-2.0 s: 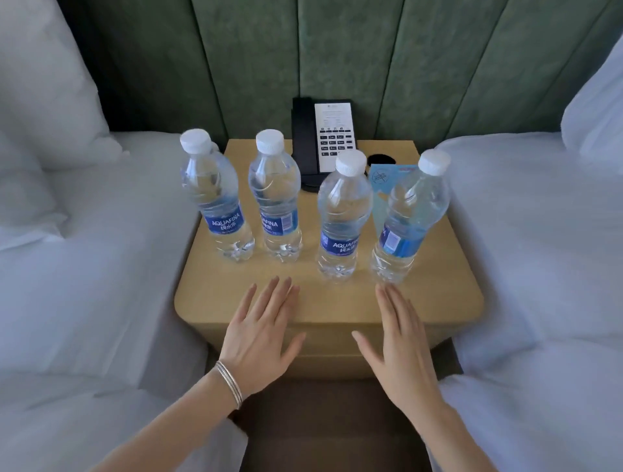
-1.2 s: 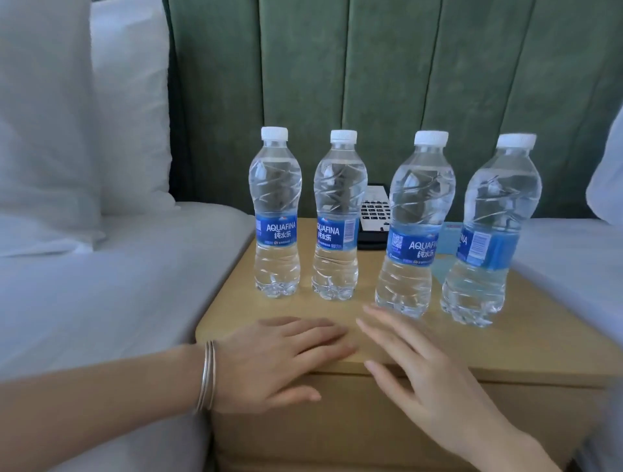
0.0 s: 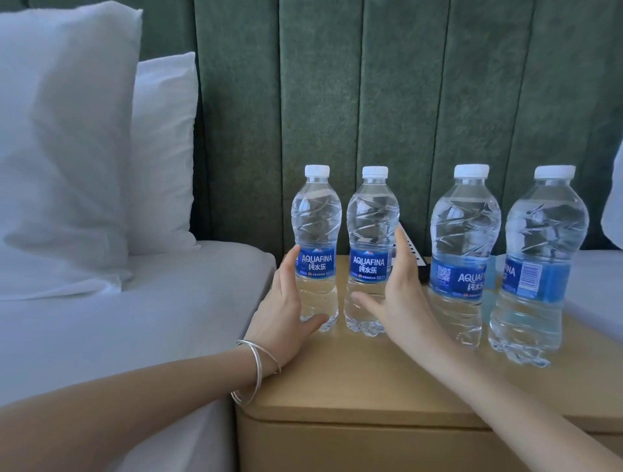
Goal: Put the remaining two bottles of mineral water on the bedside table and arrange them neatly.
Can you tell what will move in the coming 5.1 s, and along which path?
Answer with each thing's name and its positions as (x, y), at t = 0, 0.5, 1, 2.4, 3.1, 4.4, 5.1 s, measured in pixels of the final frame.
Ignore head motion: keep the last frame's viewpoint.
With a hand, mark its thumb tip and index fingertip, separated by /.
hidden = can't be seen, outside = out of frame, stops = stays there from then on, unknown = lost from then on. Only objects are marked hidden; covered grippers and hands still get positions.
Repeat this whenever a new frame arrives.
Aquafina water bottle: (371, 252) (356, 249) stops
Aquafina water bottle: (460, 260) (460, 260) (460, 260) (454, 260) (408, 251) stops
Aquafina water bottle: (538, 265) (538, 265) (538, 265) (538, 265) (538, 265) (538, 265) (484, 254)
left hand: (330, 312)/(300, 241) (319, 308)/(285, 238) (318, 307)/(286, 238) (466, 326)/(424, 279) (401, 369)/(385, 335) (479, 406)/(453, 339) (484, 388)/(470, 340)
right hand: (346, 294)/(395, 223) (338, 288)/(379, 221) (339, 288)/(381, 223) (519, 322)/(543, 273) (404, 290)/(413, 255) (542, 292)/(576, 268) (474, 308)/(490, 262)

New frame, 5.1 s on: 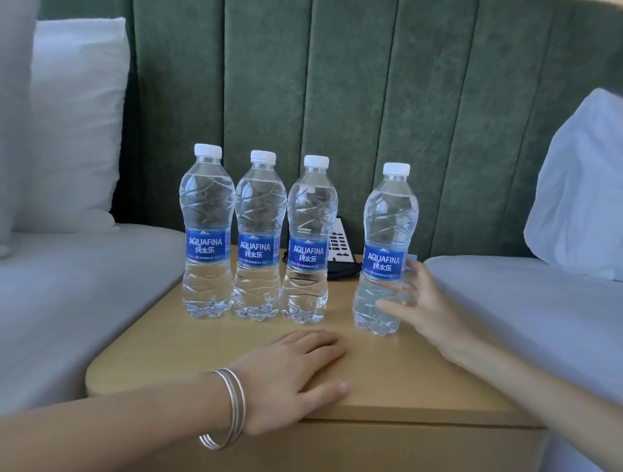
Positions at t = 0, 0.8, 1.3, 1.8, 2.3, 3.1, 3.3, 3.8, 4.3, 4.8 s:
Aquafina water bottle: (386, 250) (358, 245) stops
left hand: (350, 380)/(356, 334) (330, 388)/(352, 344) (330, 385)/(346, 344) (329, 387)/(345, 345) (330, 386)/(347, 345) (209, 234)/(168, 180) (217, 245)/(175, 187) (223, 253)/(176, 188) (229, 281)/(183, 205) (228, 285)/(184, 206)
right hand: (372, 303)/(391, 258) (344, 294)/(358, 257) (344, 305)/(366, 255) (345, 305)/(367, 258) (345, 305)/(367, 258) (341, 264)/(380, 218) (345, 264)/(383, 218) (345, 264)/(385, 218) (338, 286)/(384, 224) (341, 284)/(384, 221)

